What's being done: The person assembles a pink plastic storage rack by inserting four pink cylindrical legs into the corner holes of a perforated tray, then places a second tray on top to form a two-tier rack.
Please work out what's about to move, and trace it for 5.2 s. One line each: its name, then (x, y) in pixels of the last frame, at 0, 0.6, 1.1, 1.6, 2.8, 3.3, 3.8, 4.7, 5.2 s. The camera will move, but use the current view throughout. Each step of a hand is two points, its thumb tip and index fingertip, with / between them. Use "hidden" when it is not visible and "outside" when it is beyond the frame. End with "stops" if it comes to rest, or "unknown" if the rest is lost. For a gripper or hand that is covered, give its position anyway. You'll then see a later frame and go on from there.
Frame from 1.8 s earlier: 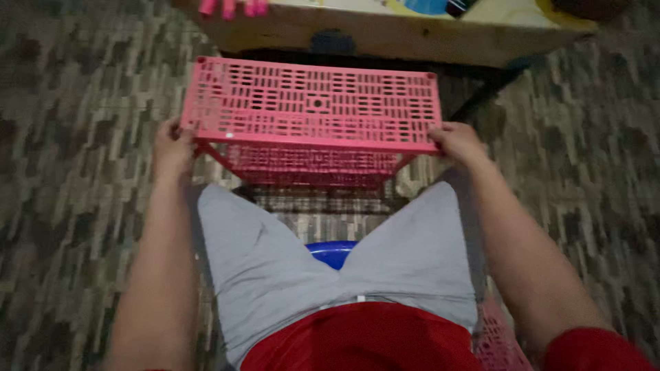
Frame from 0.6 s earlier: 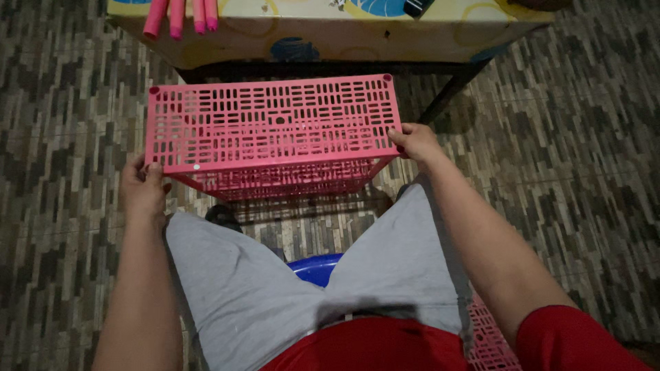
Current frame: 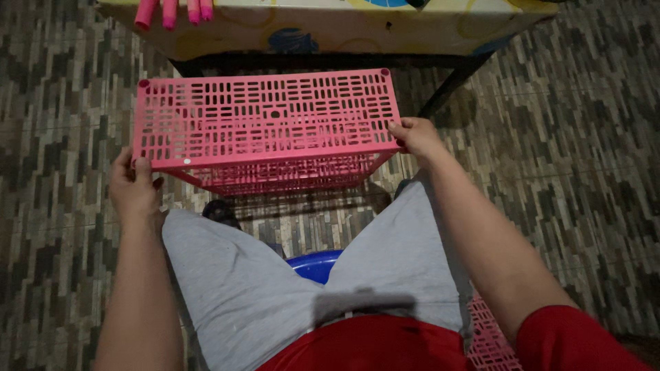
left hand: (143, 158)/(132, 147) (144, 158)/(136, 148) (149, 160)/(140, 152) (152, 162)/(143, 152) (153, 165)/(142, 153) (153, 169)/(143, 158) stops
right hand: (390, 125)/(387, 128) (392, 124)/(388, 132) (392, 124)/(388, 131) (394, 123)/(389, 130) (393, 126)/(387, 128) (393, 126)/(389, 132) (391, 63)/(385, 73) (388, 72)/(383, 79) (392, 84)/(380, 103)

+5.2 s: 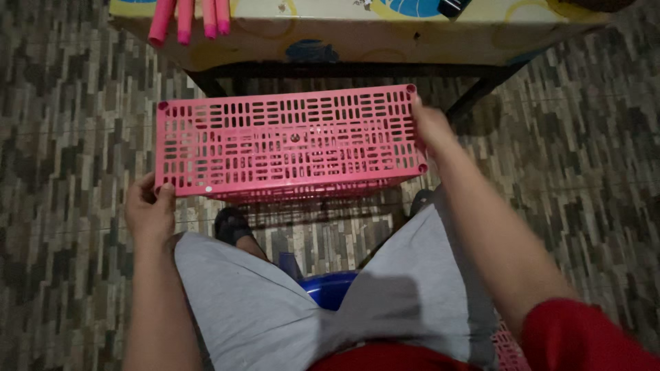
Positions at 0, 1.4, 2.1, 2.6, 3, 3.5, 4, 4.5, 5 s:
pink perforated plastic storage rack: (291, 145) (300, 142) (298, 144) (299, 146) (299, 144) (298, 144) (298, 144) (301, 145) (309, 146)
left hand: (168, 185)/(158, 175) (170, 176)/(165, 165) (161, 174)/(165, 166) (159, 162)/(169, 162) (159, 93)/(179, 102) (159, 98)/(181, 106) (162, 101)/(177, 105) (164, 103)/(173, 102) (176, 113)/(186, 118)
right hand: (414, 95)/(401, 114) (417, 126)/(415, 146) (415, 127)/(411, 147) (417, 127)/(413, 145) (418, 129)/(414, 149) (418, 130)/(412, 150) (421, 128)/(409, 140) (423, 130)/(412, 141) (428, 132)/(422, 140)

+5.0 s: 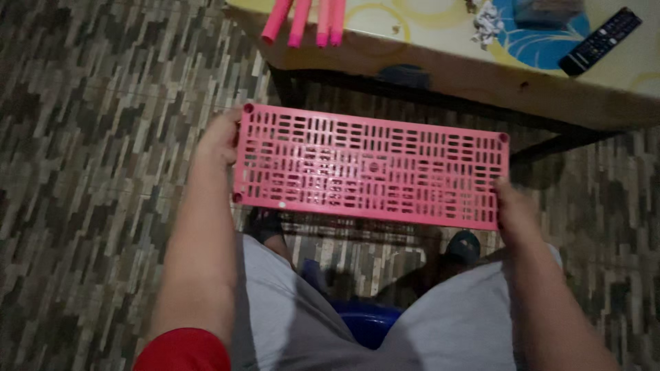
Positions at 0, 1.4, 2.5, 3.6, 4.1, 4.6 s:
pink perforated plastic storage rack: (371, 168) (377, 175) (388, 170) (367, 162) (369, 160) (376, 175)
left hand: (246, 107)/(255, 113) (248, 110)/(263, 117) (245, 180)/(251, 184) (236, 171)/(240, 176) (239, 169)/(240, 174) (376, 179)/(377, 169)
right hand: (501, 180)/(489, 185) (514, 184)/(505, 192) (510, 172)/(500, 179) (495, 192)/(479, 196) (491, 194)/(482, 192) (477, 148)/(489, 127)

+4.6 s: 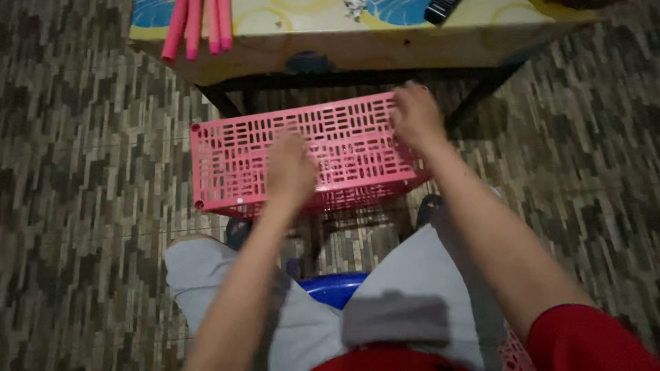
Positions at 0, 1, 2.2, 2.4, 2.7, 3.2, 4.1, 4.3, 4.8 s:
pink perforated plastic storage rack: (309, 155) (312, 153) (311, 155) (310, 155) (309, 154) (310, 153) (318, 152) (327, 154) (326, 154)
left hand: (307, 156)/(304, 148) (396, 157)/(389, 127) (394, 162)/(387, 130) (394, 161)/(388, 129) (394, 162)/(387, 131) (391, 162)/(386, 133) (384, 159)/(378, 134) (275, 129)/(270, 123) (202, 127)/(212, 131)
right hand: (395, 108)/(399, 87) (404, 71)/(409, 93) (417, 104)/(409, 96) (418, 108)/(409, 98) (425, 98)/(414, 98) (423, 86)/(411, 98) (419, 93)/(437, 87) (415, 116)/(432, 115) (415, 117)/(430, 110)

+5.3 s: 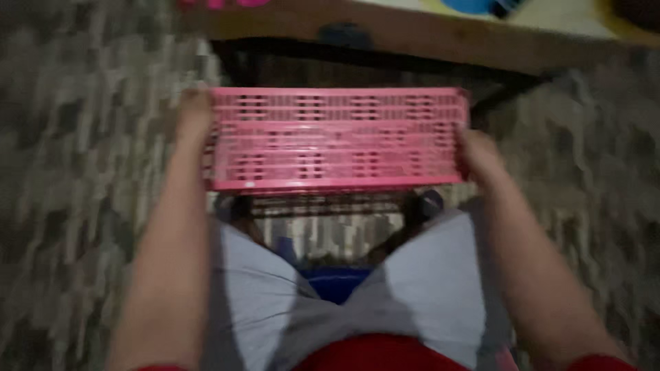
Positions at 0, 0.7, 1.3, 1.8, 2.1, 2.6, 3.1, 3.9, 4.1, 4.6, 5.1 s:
pink perforated plastic storage rack: (338, 142) (340, 130) (336, 124) (336, 130) (339, 131) (341, 130) (340, 134) (328, 149) (331, 145) (342, 131) (347, 135)
left hand: (206, 90)/(206, 95) (213, 118)/(204, 133) (441, 180)/(455, 136) (445, 164)/(453, 132) (454, 162)/(459, 130) (450, 171)/(460, 132) (479, 151)/(466, 117) (493, 73)/(477, 83) (494, 70)/(480, 81) (461, 103)/(457, 74) (223, 140)/(217, 144)
right hand: (459, 127)/(454, 150) (461, 124)/(453, 142) (462, 125)/(456, 146) (462, 128)/(463, 144) (463, 131)/(468, 137) (476, 109)/(478, 111) (449, 85)/(449, 103) (437, 102)/(438, 92) (439, 107)/(443, 96) (450, 83)/(452, 99) (457, 132)/(455, 145)

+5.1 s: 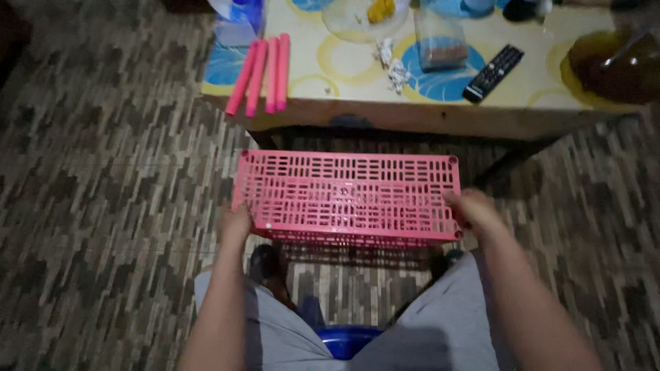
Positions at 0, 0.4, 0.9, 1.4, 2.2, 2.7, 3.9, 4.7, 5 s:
pink perforated plastic storage rack: (348, 198) (396, 201) (435, 214) (438, 216) (437, 209) (438, 203) (443, 216) (438, 221) (437, 217)
left hand: (244, 205)/(239, 207) (289, 211)/(287, 212) (327, 227)/(325, 227) (312, 239)/(321, 234) (319, 199)/(314, 205) (327, 200)/(321, 209) (326, 181)/(319, 197) (329, 205)/(327, 206) (328, 205)/(330, 204)
right hand: (447, 193)/(447, 204) (501, 199)/(500, 208) (533, 206)/(532, 204) (322, 220)/(325, 216) (301, 242)/(296, 224) (310, 239)/(306, 222) (302, 237)/(300, 221) (310, 185)/(325, 182) (298, 185)/(323, 193)

